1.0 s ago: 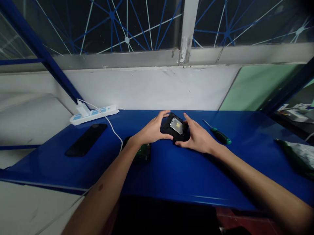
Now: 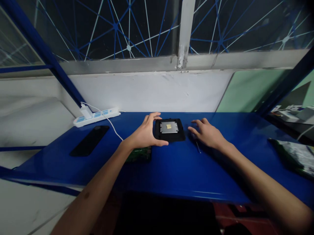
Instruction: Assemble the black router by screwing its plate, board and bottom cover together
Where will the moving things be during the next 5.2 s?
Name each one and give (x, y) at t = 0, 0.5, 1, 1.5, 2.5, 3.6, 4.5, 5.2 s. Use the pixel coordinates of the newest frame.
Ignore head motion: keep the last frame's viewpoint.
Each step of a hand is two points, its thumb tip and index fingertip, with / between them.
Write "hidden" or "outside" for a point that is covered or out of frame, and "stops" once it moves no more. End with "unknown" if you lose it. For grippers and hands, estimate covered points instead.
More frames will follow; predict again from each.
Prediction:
black router cover with metal plate: (169, 129) (181, 155) stops
small purple-handled screwdriver: (196, 141) (197, 143) (193, 126) (190, 130) (189, 132) stops
left hand: (168, 145)/(161, 114) (177, 175)/(175, 139) (181, 174)/(177, 141) (181, 174)/(177, 145) (181, 174)/(178, 144) (178, 172)/(178, 144) stops
right hand: (189, 127)/(192, 122) (192, 133)/(190, 127) (193, 124)/(194, 111) (190, 127)/(191, 114) (191, 125)/(191, 118) (192, 124)/(188, 119) (188, 128)/(187, 119) (189, 127)/(188, 119)

